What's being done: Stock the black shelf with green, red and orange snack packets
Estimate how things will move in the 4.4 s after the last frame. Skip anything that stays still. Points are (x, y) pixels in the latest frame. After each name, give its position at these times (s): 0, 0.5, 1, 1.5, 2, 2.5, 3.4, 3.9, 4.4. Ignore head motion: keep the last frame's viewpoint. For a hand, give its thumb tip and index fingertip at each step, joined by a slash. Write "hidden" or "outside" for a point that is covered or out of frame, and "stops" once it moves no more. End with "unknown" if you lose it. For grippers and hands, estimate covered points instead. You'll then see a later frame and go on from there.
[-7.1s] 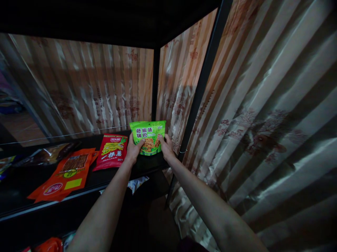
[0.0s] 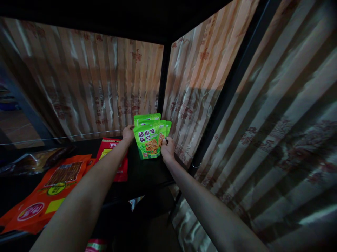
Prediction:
right hand: (165, 140)/(163, 140) (165, 142)/(163, 142) (165, 142)/(163, 141) (168, 143)/(167, 141) (168, 144)/(167, 141) (166, 149)/(170, 139) (166, 166)/(169, 151) (164, 166)/(166, 152) (162, 173)/(164, 158)

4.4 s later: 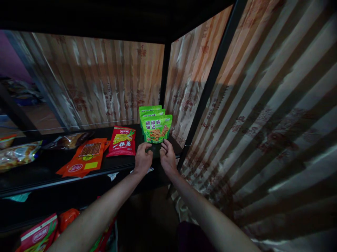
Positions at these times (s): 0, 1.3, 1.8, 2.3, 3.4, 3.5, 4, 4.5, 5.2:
green snack packet: (156, 130) (156, 130) (156, 129) (157, 129) (158, 131) (156, 130) (153, 128) (132, 121) (125, 135)
green snack packet: (153, 116) (153, 116) (153, 116) (153, 116) (153, 116) (153, 116) (154, 118) (147, 116) (137, 138)
red snack packet: (122, 141) (119, 143) (115, 143) (122, 139) stops
left hand: (149, 151)/(152, 146) (132, 152)/(129, 146) (134, 145)/(133, 139) (148, 135)/(148, 134) (150, 137)/(148, 134) (150, 134)/(143, 128) (153, 130)/(150, 128) (129, 123)/(131, 122) (121, 137)/(124, 138)
right hand: (162, 150)/(164, 140) (134, 151)/(130, 147) (158, 141)/(162, 131) (166, 132)/(169, 125) (167, 129)/(168, 130) (167, 128)/(168, 128) (161, 121)/(161, 122) (163, 122)/(162, 122) (157, 114)/(157, 115)

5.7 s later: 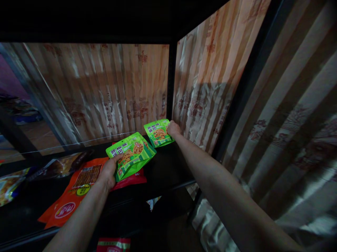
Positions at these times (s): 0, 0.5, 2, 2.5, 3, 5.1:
green snack packet: (128, 154) (129, 153) (129, 153) (128, 155) hidden (155, 151)
green snack packet: (144, 156) (144, 156) (144, 157) (146, 155) hidden (173, 142)
right hand: (168, 126)/(169, 125) (166, 127)/(167, 125) (158, 145)/(159, 137) (156, 136)/(159, 131) (156, 135)/(159, 130) (177, 145)/(175, 143)

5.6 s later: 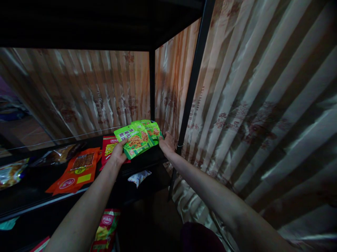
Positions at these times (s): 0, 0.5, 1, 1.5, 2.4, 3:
green snack packet: (133, 141) (140, 145) (148, 145) (152, 142) stops
left hand: (130, 140)/(131, 137) (134, 143)/(136, 141) (144, 142)/(142, 140) (143, 139)/(141, 141) (136, 140)/(138, 140) (136, 138)/(140, 141)
right hand: (161, 137)/(165, 132) (159, 133)/(156, 134) (155, 136)/(157, 136) (162, 133)/(162, 132) (162, 137)/(161, 138) (161, 135)/(159, 136)

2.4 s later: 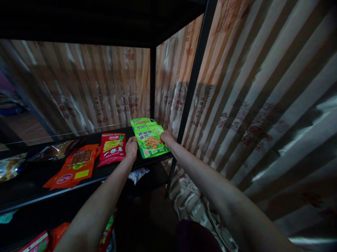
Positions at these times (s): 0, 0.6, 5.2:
right hand: (161, 136)/(159, 137) (160, 134)/(157, 134) (162, 125)/(162, 130)

